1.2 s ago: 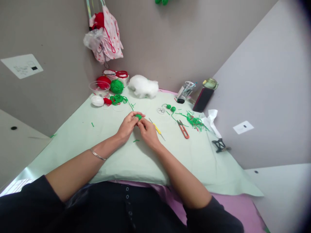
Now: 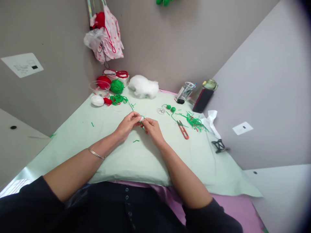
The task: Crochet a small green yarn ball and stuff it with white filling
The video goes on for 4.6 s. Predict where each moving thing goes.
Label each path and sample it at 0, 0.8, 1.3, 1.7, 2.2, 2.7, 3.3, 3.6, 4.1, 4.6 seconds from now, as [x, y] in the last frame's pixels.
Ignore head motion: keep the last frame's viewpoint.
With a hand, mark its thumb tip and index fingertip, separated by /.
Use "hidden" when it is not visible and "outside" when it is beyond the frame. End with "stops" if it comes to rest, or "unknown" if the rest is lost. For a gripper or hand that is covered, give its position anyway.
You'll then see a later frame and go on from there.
small green crocheted ball: [141, 119] [142, 118] [139, 119] [141, 118] [140, 118] [139, 121] [141, 122] [142, 126] stops
left hand: [144, 117]/[140, 118] [145, 119]/[144, 116] [142, 120]/[142, 117] [145, 120]/[144, 116] [142, 121]/[142, 117] [142, 123]/[138, 120] [144, 122]/[140, 121] [147, 126]/[143, 123] [144, 123]/[144, 123] [146, 121]/[144, 124]
right hand: [142, 119]/[142, 127] [142, 120]/[142, 126] [140, 119]/[140, 128] [142, 120]/[141, 127] [139, 125]/[136, 126] [143, 124]/[142, 129] [143, 123]/[145, 127] [144, 124]/[145, 128] [144, 125]/[146, 124] [143, 124]/[147, 125]

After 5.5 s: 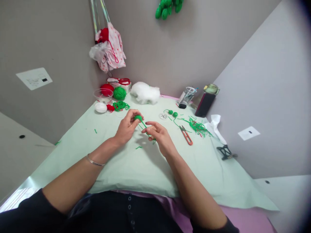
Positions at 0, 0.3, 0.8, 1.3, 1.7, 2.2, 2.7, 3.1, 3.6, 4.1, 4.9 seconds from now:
small green crocheted ball: [138, 118] [124, 108] [108, 104] [102, 102] [97, 101] [144, 131] [148, 144] [149, 147] [150, 149] [155, 154] [156, 151]
yellow-handled crochet hook: [151, 137] [151, 137] [151, 137] [151, 137] [151, 137] [161, 131] [186, 131] [178, 134] [173, 137] [173, 156] [170, 156]
loose tangle of green working yarn: [121, 106] [120, 109] [120, 115] [121, 116] [124, 117] stops
left hand: [140, 120]/[141, 116] [127, 108]/[129, 106] [113, 99]/[113, 97] unknown
right hand: [146, 129]/[145, 125] [142, 133]/[137, 133] [156, 167]/[148, 175] [166, 221]/[177, 205] [159, 187]/[158, 188] [163, 136]/[160, 133] [179, 132]/[176, 133] [172, 135]/[170, 136] [165, 141]/[165, 141] [159, 152]/[154, 146] [158, 149]/[157, 145]

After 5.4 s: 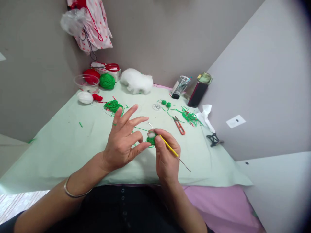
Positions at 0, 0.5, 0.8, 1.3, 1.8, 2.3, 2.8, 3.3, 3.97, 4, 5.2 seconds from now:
small green crocheted ball: [152, 138] [151, 138] [149, 137] [152, 143] [151, 141] [152, 146] [153, 147] [151, 149] [153, 146] [153, 147] [153, 151]
yellow-handled crochet hook: [169, 147] [168, 146] [166, 145] [177, 154] [176, 153] [178, 156] [181, 147] [188, 141] [173, 175] [179, 170] [187, 146]
left hand: [151, 144]/[143, 143] [152, 141]/[158, 122] [151, 141]/[158, 123] [156, 149]/[154, 120] [155, 148]/[150, 117] [156, 152]/[153, 122] [156, 151]/[152, 119] [152, 153]/[154, 123] [158, 148]/[155, 130] [158, 148]/[156, 130] [156, 154]/[160, 135]
right hand: [156, 137]/[155, 131] [154, 134]/[153, 129] [154, 135]/[152, 128] [161, 142]/[161, 137] [161, 142]/[159, 137] [162, 143]/[160, 139] [172, 143]/[167, 141] [176, 142]/[169, 143] [160, 154]/[155, 150] [161, 153]/[157, 149] [180, 144]/[175, 145]

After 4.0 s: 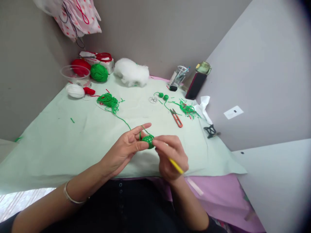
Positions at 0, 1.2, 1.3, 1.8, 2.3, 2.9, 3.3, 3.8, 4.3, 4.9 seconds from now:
small green crocheted ball: [148, 141] [148, 145] [150, 147] [153, 142] [154, 145] [157, 142] [172, 168] [176, 177] [168, 151] [166, 143]
yellow-handled crochet hook: [175, 164] [183, 138] [179, 139] [170, 141] [170, 141] [170, 136] [183, 147] [185, 152] [181, 141] [189, 144]
left hand: [153, 142]/[151, 123] [152, 148]/[156, 128] [154, 153]/[156, 127] [156, 149]/[158, 121] [146, 135]/[155, 123] [138, 121]/[154, 108] [137, 124]/[139, 127] [132, 104]/[131, 102] [155, 122]/[168, 108] [155, 130]/[164, 120]
right hand: [157, 147]/[151, 143] [176, 136]/[171, 138] [172, 138]/[166, 140] [158, 142]/[158, 138] [159, 144]/[160, 141] [162, 138]/[163, 136] [176, 159]/[178, 157] [183, 169]/[183, 170] [175, 147]/[173, 146] [172, 140]/[174, 139]

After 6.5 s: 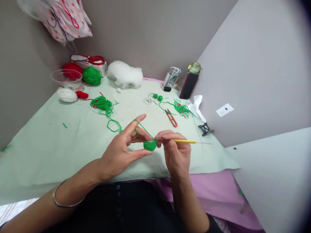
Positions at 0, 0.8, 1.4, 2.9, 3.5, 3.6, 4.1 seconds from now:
small green crocheted ball: [150, 145] [148, 149] [151, 144] [148, 141] [143, 145] [145, 145] [144, 142]
yellow-handled crochet hook: [184, 141] [189, 138] [180, 155] [174, 163] [188, 146] [183, 141] [186, 142]
left hand: [154, 150]/[148, 115] [150, 152]/[150, 119] [153, 149]/[149, 126] [153, 144]/[147, 121] [148, 146]/[151, 125] [150, 148]/[151, 125] [145, 138]/[155, 130]
right hand: [169, 140]/[163, 139] [172, 142]/[163, 145] [164, 146]/[156, 144] [157, 147]/[152, 141] [174, 143]/[166, 141] [172, 141]/[164, 141] [173, 139]/[166, 138]

